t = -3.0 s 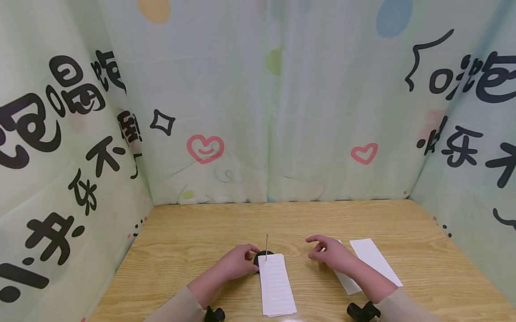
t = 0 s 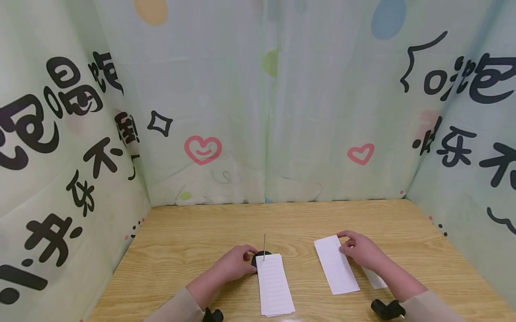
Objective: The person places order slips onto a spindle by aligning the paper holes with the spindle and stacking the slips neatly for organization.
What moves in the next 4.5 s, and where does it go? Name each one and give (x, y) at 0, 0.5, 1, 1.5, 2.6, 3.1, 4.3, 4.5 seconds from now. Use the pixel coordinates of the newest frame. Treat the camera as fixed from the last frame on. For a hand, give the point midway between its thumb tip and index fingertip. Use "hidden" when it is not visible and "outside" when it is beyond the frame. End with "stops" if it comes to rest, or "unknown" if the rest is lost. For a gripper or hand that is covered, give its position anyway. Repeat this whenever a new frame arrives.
white paper order slip: (336, 264) (331, 261) (320, 257) (306, 254) (282, 258) (278, 258) stops
left hand: (265, 259) (265, 259) (265, 259) (265, 259) (263, 252) (262, 231) (273, 231) (274, 232)
right hand: (343, 240) (338, 236) (329, 230) (315, 226) (292, 230) stops

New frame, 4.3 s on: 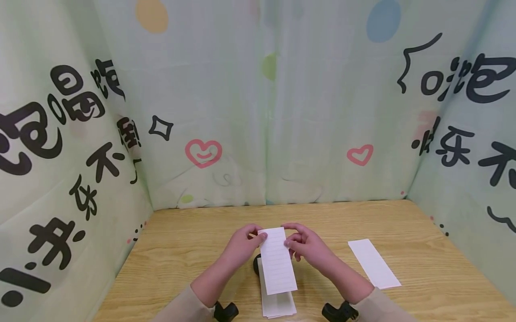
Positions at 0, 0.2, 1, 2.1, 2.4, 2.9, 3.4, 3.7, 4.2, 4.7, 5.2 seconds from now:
white paper order slip: (277, 260) (277, 260) (276, 261) (275, 275) (276, 281) (276, 286) stops
left hand: (273, 233) (274, 233) (271, 234) (269, 247) (269, 253) (270, 260) stops
right hand: (289, 232) (289, 232) (288, 234) (285, 250) (286, 255) (286, 261) (291, 258) (305, 254) (335, 248) (365, 242) (370, 242)

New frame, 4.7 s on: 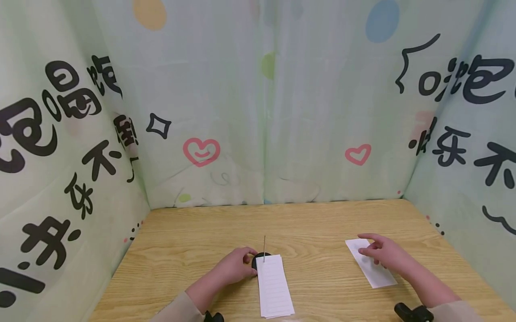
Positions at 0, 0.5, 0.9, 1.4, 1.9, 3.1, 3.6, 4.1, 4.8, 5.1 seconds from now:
white paper order slip: (371, 264) (371, 264) (371, 263) (370, 263) (364, 265) (334, 258) (315, 255) (292, 256) (281, 261) (280, 260)
left hand: (265, 261) (265, 261) (265, 261) (265, 261) (265, 261) (265, 261) (265, 261) (265, 261) (263, 256) (261, 237)
right hand: (362, 241) (367, 241) (369, 244) (367, 247) (367, 242) (341, 231) (322, 227) (298, 226) (287, 229) (287, 229)

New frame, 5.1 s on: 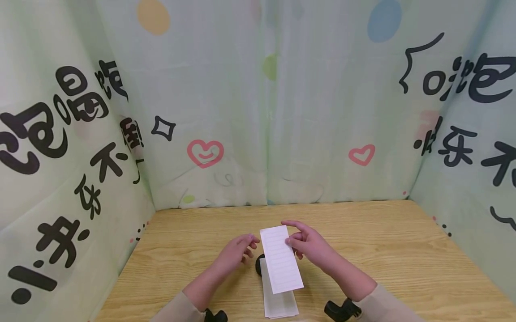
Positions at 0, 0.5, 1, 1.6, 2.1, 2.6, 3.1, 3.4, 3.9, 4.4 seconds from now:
white paper order slip: (281, 259) (281, 259) (279, 260) (279, 261) (279, 261) (278, 263) (279, 270) (278, 276) (279, 285) (279, 287)
left hand: (264, 237) (275, 231) (276, 233) (276, 233) (273, 235) (274, 236) (272, 244) (272, 248) (272, 258) (271, 258)
right hand: (290, 230) (290, 230) (289, 230) (288, 231) (287, 233) (287, 234) (286, 241) (285, 248) (286, 258) (286, 260)

